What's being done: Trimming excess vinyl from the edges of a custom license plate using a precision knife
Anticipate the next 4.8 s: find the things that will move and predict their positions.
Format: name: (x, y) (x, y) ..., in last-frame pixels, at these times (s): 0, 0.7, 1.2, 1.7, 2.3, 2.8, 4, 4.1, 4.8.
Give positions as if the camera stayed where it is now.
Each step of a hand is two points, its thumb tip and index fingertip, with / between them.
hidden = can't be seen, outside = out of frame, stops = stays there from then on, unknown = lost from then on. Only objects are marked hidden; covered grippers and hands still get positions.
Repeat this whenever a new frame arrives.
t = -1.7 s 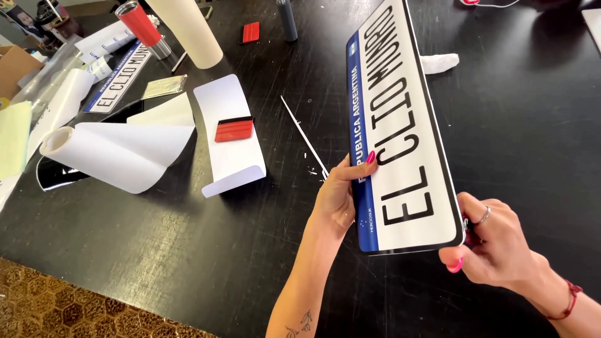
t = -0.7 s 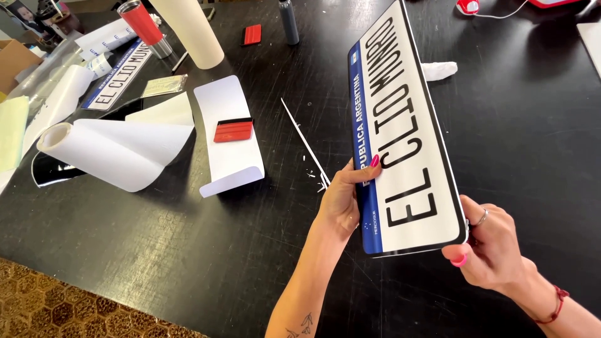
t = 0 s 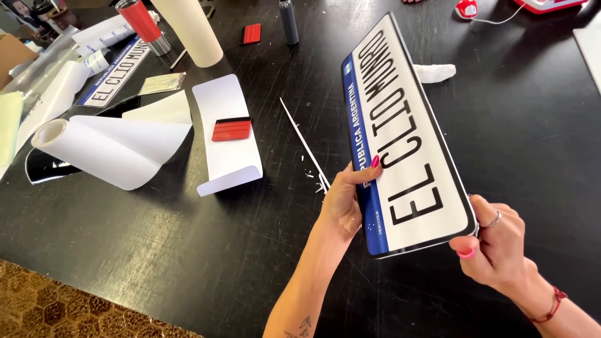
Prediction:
white and blue license plate: (396, 134) (387, 140) (385, 141) (358, 124) (310, 93) (338, 87) (306, 92) (306, 93) (349, 130)
red precision knife: (480, 225) (504, 211) (504, 205) (507, 204) (510, 202) hidden (549, 176) (544, 176) (466, 183)
left hand: (384, 168)/(379, 153) (381, 171)/(368, 158) (381, 170)/(368, 157) (365, 158)/(346, 143) (350, 151)/(313, 134) (370, 157)/(337, 137) (345, 148)/(313, 136) (345, 147)/(314, 137) (361, 156)/(341, 131)
right hand: (463, 242)/(485, 236) (476, 234)/(491, 207) (477, 227)/(494, 198) (466, 261)/(470, 237) (465, 187)/(478, 146) (489, 188)/(474, 143) outside/(500, 132) outside/(496, 135) (489, 174)/(460, 192)

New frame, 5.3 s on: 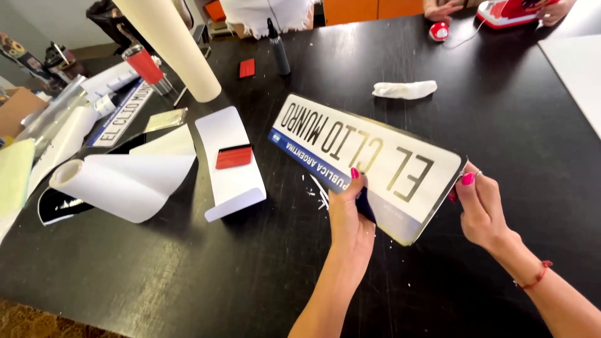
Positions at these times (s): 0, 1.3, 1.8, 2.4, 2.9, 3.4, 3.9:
red precision knife: (454, 190) (465, 183) (463, 182) (439, 194) (447, 190) (454, 187) (433, 197)
left hand: (368, 175)/(346, 157) (361, 170)/(342, 158) (368, 174)/(348, 159) (363, 172)/(343, 162) (350, 163)/(338, 162) (364, 172)/(346, 163) (360, 174)/(347, 163)
right hand: (465, 174)/(460, 198) (485, 172)/(460, 192) (474, 169)/(473, 198) (443, 188)/(416, 176) (405, 228)/(400, 238) (467, 173)/(453, 197) (436, 192)/(424, 205)

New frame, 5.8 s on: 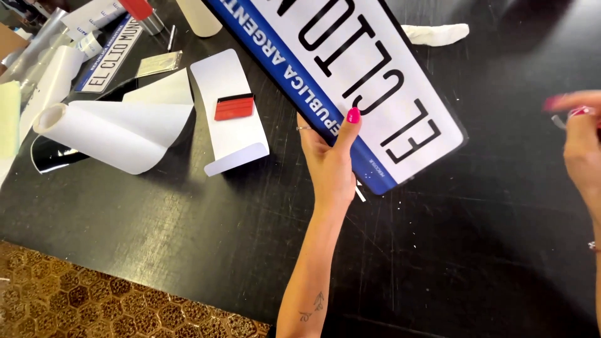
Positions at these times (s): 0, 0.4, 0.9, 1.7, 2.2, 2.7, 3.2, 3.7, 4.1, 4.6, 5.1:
white and blue license plate: (329, 52) (367, 47) (346, 74) (384, 119) (376, 118) (375, 116) (377, 120) (374, 118) (375, 117) (370, 113) (311, 52)
red precision knife: hidden (505, 157) (526, 142) (495, 141) (451, 174) (472, 165) (467, 161) (455, 168) (441, 183) (409, 236) (438, 227)
left hand: (357, 112)/(321, 90) (362, 126)/(338, 92) (360, 113)/(333, 91) (386, 139)/(371, 124) (377, 134)/(362, 122) (377, 133)/(363, 120) (380, 139)/(363, 127) (376, 137)/(361, 127) (377, 135)/(362, 126) (373, 132)/(356, 119) (349, 117)/(309, 95)

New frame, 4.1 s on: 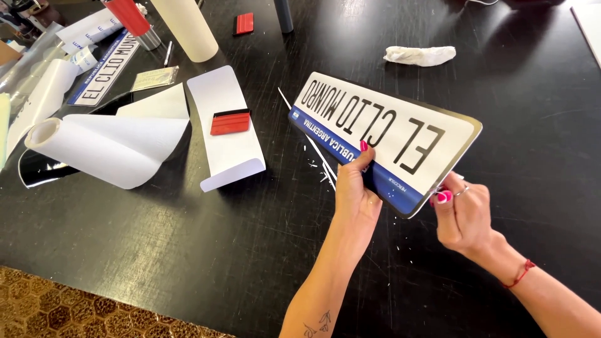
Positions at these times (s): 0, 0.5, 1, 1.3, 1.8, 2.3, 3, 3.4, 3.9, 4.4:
white and blue license plate: (371, 131) (366, 127) (311, 70) (291, 78) (362, 127) (363, 135) (364, 136) (364, 136) (361, 133) (364, 129)
red precision knife: (436, 195) (407, 248) (435, 239) (441, 209) (466, 177) (453, 178) (442, 183) (438, 187) (433, 190) (400, 262)
left hand: (374, 148)/(358, 139) (370, 146)/(353, 133) (348, 132)/(308, 110) (334, 129)/(303, 118) (366, 147)/(342, 128) (369, 153)/(350, 137) (368, 152)/(352, 141) (369, 153)/(353, 143) (367, 151)/(352, 141) (367, 146)/(352, 134)
right hand: (443, 190)/(437, 202) (401, 257)/(395, 257) (431, 259)/(423, 250) (405, 240)/(434, 216) (486, 167)/(466, 191) (461, 174)/(454, 198) (449, 180)/(440, 199) (445, 185)/(436, 202) (438, 188)/(433, 204) (396, 272)/(392, 270)

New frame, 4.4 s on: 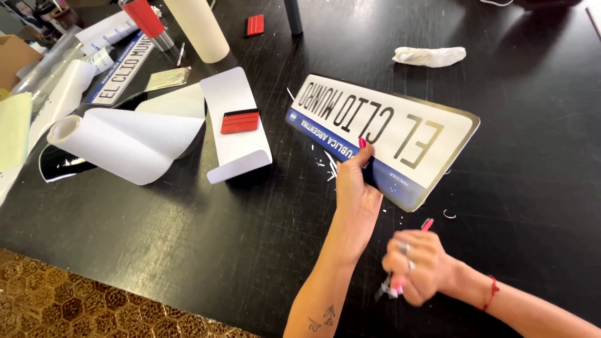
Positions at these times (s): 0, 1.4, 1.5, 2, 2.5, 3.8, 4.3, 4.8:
white and blue license plate: (370, 130) (336, 114) (352, 135) (362, 250) (356, 268) (331, 237) (339, 227) (346, 226)
red precision knife: (404, 260) (492, 198) (513, 194) (521, 212) (500, 218) hidden hidden hidden
left hand: (374, 146)/(358, 134) (370, 156)/(339, 139) (401, 195)/(385, 175) (421, 194)/(413, 178) (401, 216)/(402, 206) (396, 195)/(405, 188) (407, 185)/(410, 182) (414, 181)/(414, 178)
right hand: (400, 270)/(396, 269) (465, 183)/(465, 190) (471, 177)/(494, 200) (482, 196)/(502, 208) (513, 216)/(500, 225) (475, 286)/(404, 194) (471, 249)/(423, 200) (477, 254)/(419, 184)

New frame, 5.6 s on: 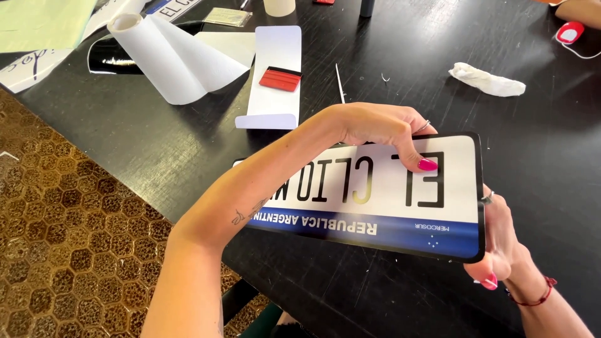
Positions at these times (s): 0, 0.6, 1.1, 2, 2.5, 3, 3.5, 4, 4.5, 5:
white and blue license plate: (352, 192) (350, 190) (350, 186) (353, 182) (348, 173) (326, 153) (359, 186) (355, 187) (351, 178) hidden
red precision knife: hidden hidden hidden (489, 221) (490, 221) (523, 160) (497, 185) (485, 182) (483, 173) (510, 174)
left hand: (431, 171)/(435, 174) (429, 169)/(431, 169) (428, 165)/(430, 165) (428, 156)/(426, 153) (418, 149)/(419, 148) (411, 124)/(412, 119) (436, 198)/(447, 195) (427, 194)/(443, 193) (427, 167)/(436, 162) unknown
right hand: (461, 254)/(441, 188) (467, 256)/(441, 210) (465, 250)/(437, 213) (479, 242)/(465, 225) (477, 271)/(483, 237) (498, 147)/(490, 155) (462, 254)/(488, 194) (458, 253)/(477, 193) (478, 207)/(465, 176) (503, 115)/(475, 111)

